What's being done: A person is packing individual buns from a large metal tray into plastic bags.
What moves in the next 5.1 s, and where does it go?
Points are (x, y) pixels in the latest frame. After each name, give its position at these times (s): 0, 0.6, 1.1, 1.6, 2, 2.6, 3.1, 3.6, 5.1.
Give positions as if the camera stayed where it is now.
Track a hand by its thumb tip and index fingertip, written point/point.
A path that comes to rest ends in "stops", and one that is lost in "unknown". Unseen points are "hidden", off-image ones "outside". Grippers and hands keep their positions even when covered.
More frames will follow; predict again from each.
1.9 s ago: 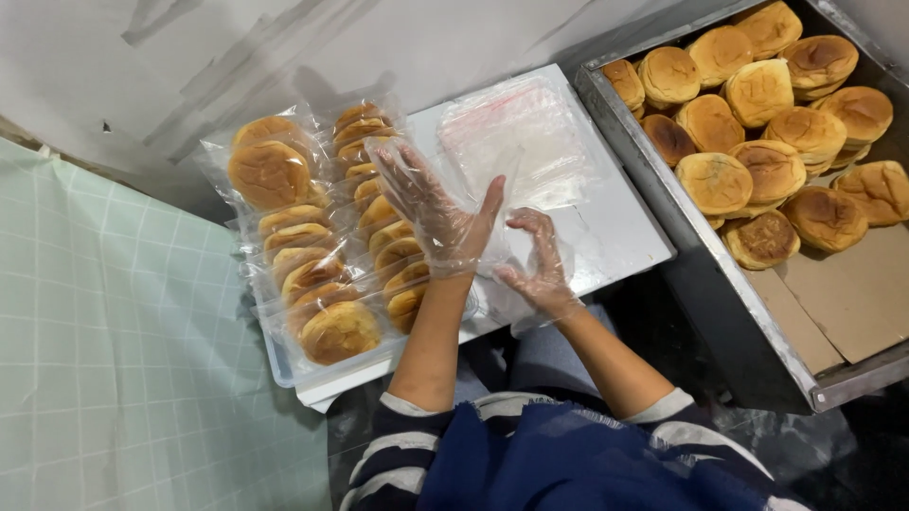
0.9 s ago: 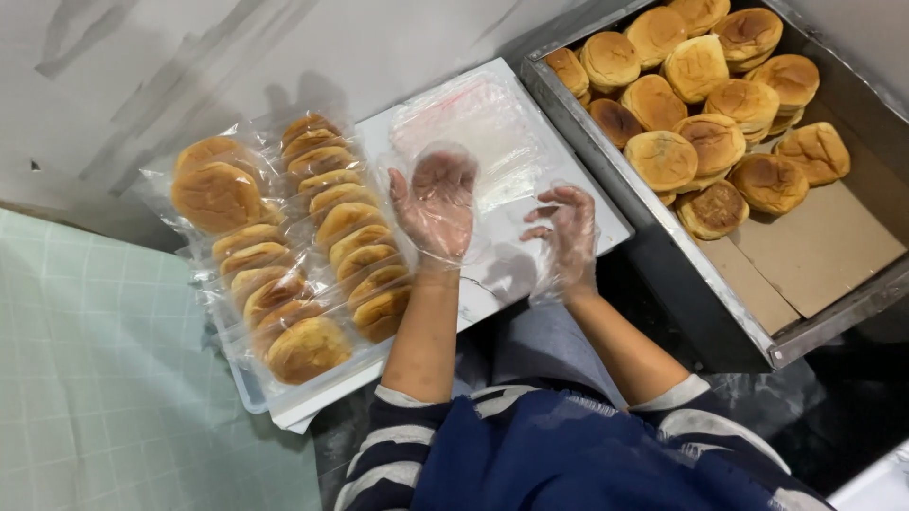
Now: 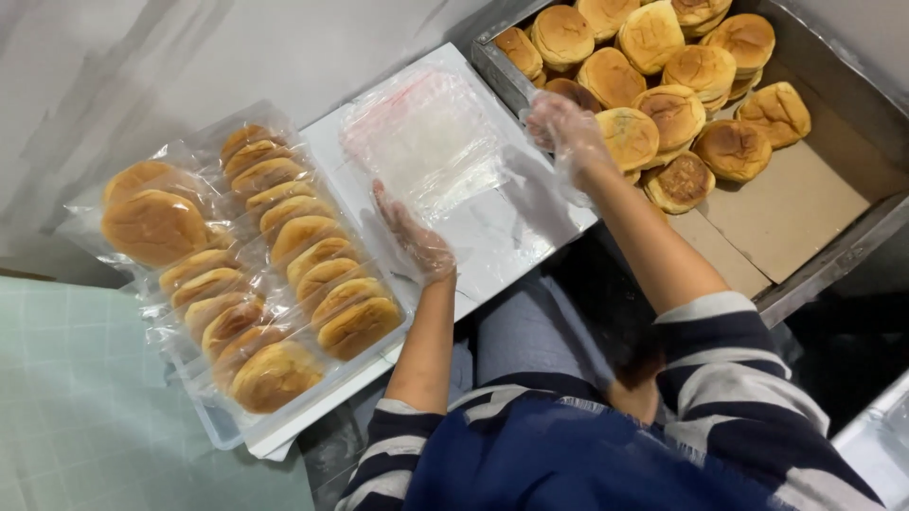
clear plastic bag: hidden hidden hidden hidden (416, 138) (415, 140) (411, 121) (401, 103) (388, 150)
left hand: (402, 206)/(386, 184) (415, 205)/(394, 184) (424, 200)/(399, 178) (426, 201)/(399, 179) (428, 198)/(398, 176) (427, 199)/(397, 176) (427, 197)/(387, 176) (382, 168)/(363, 170) (306, 172)/(301, 174)
right hand: (537, 105)/(534, 97) (477, 143)/(489, 134) (478, 139)/(487, 124) (479, 134)/(478, 130) (475, 120)/(476, 122) (470, 135)/(467, 128) (480, 101)/(483, 101) (484, 83)/(481, 80) (428, 85)/(444, 68)

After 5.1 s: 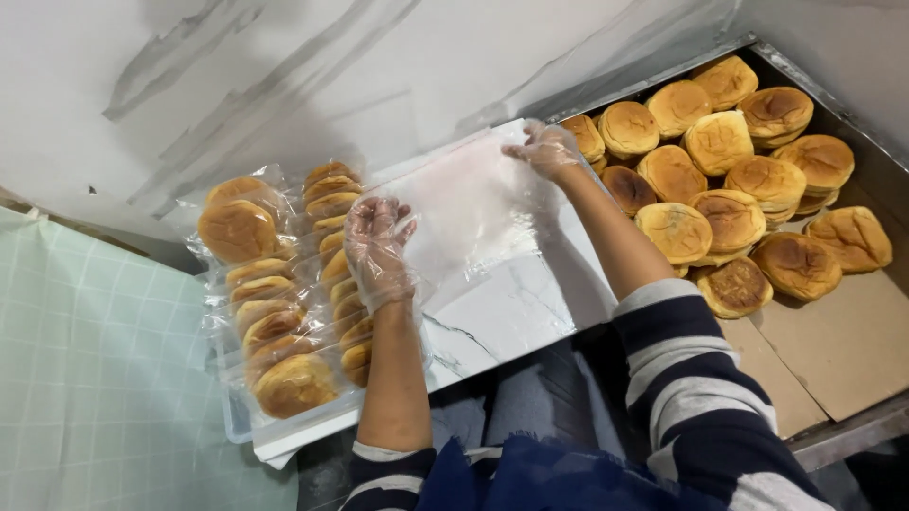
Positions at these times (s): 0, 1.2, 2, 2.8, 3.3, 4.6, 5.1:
clear plastic bag: (457, 199) (544, 247) (548, 260) (547, 256) (591, 242) (552, 273) (551, 268)
left hand: (385, 204)/(380, 205) (522, 250)/(514, 239) (502, 250)/(500, 246) (494, 244)/(455, 215) (547, 204)/(547, 201) (553, 297)/(540, 268) (549, 271)/(552, 259)
right hand: (505, 149)/(522, 137) (615, 235)/(620, 211) (620, 246)/(602, 207) (604, 232)/(604, 224) (634, 206)/(638, 193) (586, 241)/(591, 237) (583, 246)/(580, 240)

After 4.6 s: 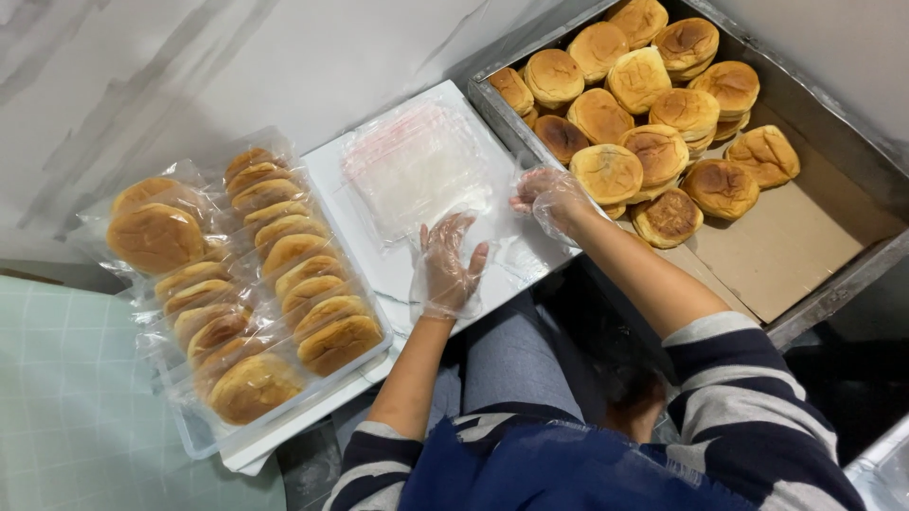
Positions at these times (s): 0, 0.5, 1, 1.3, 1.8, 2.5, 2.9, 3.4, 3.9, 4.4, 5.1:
clear plastic bag: (490, 224) (489, 220) (490, 221) (488, 221) (471, 189) (473, 184) (474, 180) (474, 186) (481, 184) stops
round golden bun: hidden hidden (645, 254) (645, 254) (645, 254) (645, 254) (645, 254) (645, 254) (654, 254) (707, 205) (690, 235)
left hand: (493, 246)/(476, 221) (487, 222)/(488, 210) (478, 216)/(479, 210) (476, 216)/(476, 209) (478, 224)/(478, 214) (481, 224)/(478, 218) (480, 220)/(477, 216) (480, 221)/(478, 218) (484, 217)/(481, 216) (481, 221)/(478, 217) (481, 213)/(480, 212)
right hand: (519, 188)/(523, 183) (516, 193)/(513, 188) (506, 187)/(513, 190) (511, 204)/(513, 197) (589, 142)/(587, 132) (760, 232)/(757, 216) (775, 237)/(772, 230) (687, 265)/(662, 254) (644, 250)/(663, 230) (704, 218)/(724, 198) (730, 183)/(706, 217)

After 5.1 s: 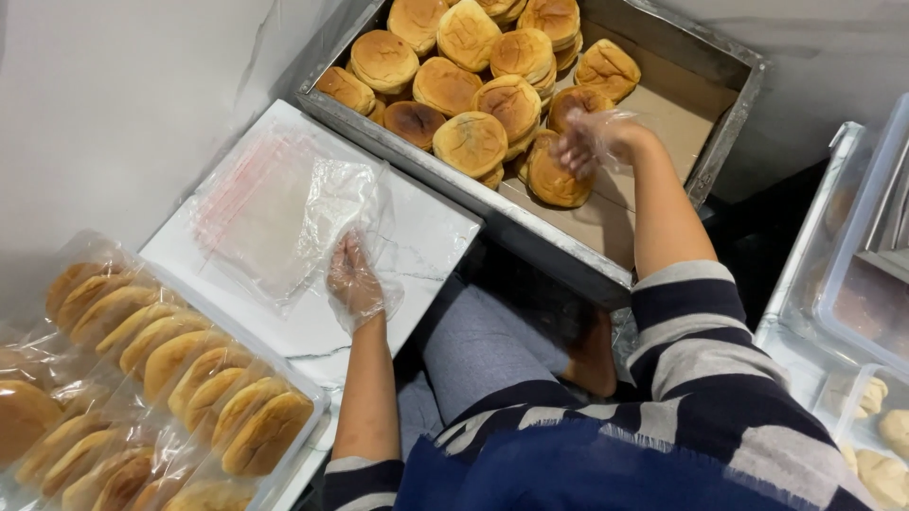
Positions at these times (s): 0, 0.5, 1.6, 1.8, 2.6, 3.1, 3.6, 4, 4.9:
round golden bun: (558, 172) (562, 170) (549, 190) (565, 164) (605, 85) (601, 74) (594, 84) (582, 116) (586, 119)
right hand: (572, 110)/(566, 148) (601, 156)/(616, 158) (546, 186)/(560, 163) (556, 160)/(577, 141) (624, 76)/(628, 74) (630, 60)/(609, 61) (602, 79)/(607, 72) (599, 88)/(620, 86) (650, 35)/(644, 38)

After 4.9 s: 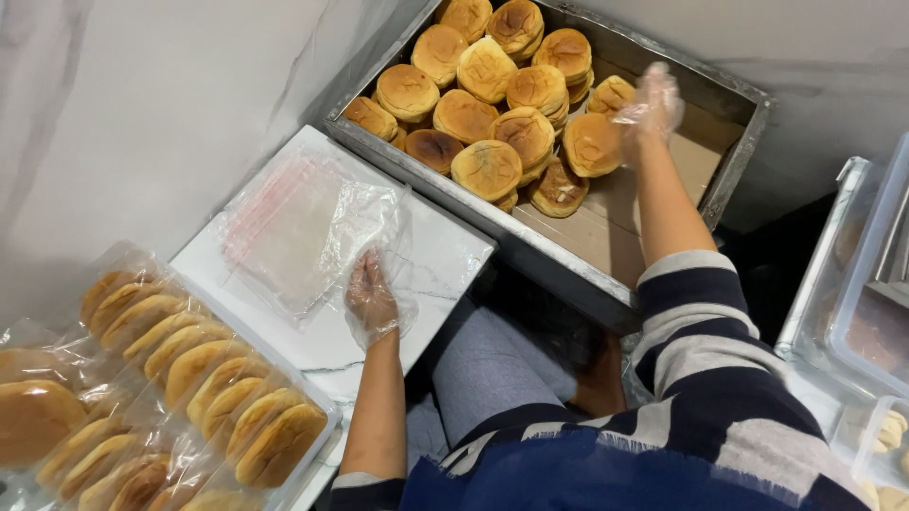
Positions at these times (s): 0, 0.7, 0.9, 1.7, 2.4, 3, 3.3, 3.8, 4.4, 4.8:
clear plastic bag: (365, 221) (364, 225) (365, 227) (367, 224) (364, 227) (367, 225) (362, 228) (394, 252) (372, 250) (364, 241)
round golden bun: (592, 143) (592, 143) (589, 149) (597, 130) (612, 112) (578, 127) (475, 193) (421, 237) (405, 229) (399, 229)
left hand: (372, 259)/(375, 254) (376, 258)/(372, 256) (375, 257)/(371, 255) (373, 266)/(374, 257) (371, 266)/(372, 258) (375, 265)/(375, 256) (370, 261)/(365, 256) (377, 265)/(376, 251) (409, 261)/(397, 241) (386, 275)/(357, 246)
right hand: (652, 69)/(647, 72) (622, 141)/(636, 124) (605, 163)/(605, 146) (590, 131)/(614, 126) (640, 93)/(633, 95) (593, 99)/(586, 101) (471, 177)/(469, 160) (417, 222)/(419, 208) (409, 217)/(410, 215) (414, 212)/(417, 208)

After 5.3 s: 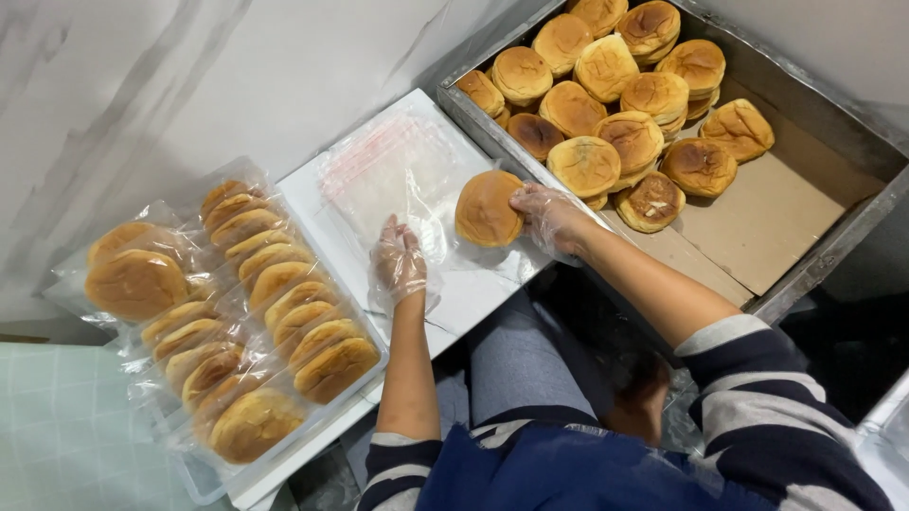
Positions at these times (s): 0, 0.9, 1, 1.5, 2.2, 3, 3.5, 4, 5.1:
clear plastic bag: (447, 216) (470, 242) (472, 243) (475, 237) (476, 235) (475, 236) (476, 241) (473, 234) (476, 214)
round golden bun: (490, 209) (513, 221) (513, 222) (504, 221) (492, 227) (475, 233) (480, 235) (463, 236) (486, 224)
left hand: (406, 234)/(397, 219) (426, 227)/(455, 207) (422, 224)/(464, 207) (441, 226)/(471, 221) (425, 229)/(465, 215) (413, 233)/(455, 217) (405, 235)/(458, 218) (418, 232)/(442, 217) (416, 225)/(428, 207)
right hand: (506, 198)/(513, 192) (530, 206)/(531, 188) (527, 204)/(533, 188) (508, 220)/(515, 211) (509, 209)/(514, 207) (521, 200)/(523, 201) (514, 214)/(515, 207) (522, 199)/(526, 195) (531, 186)/(542, 192)

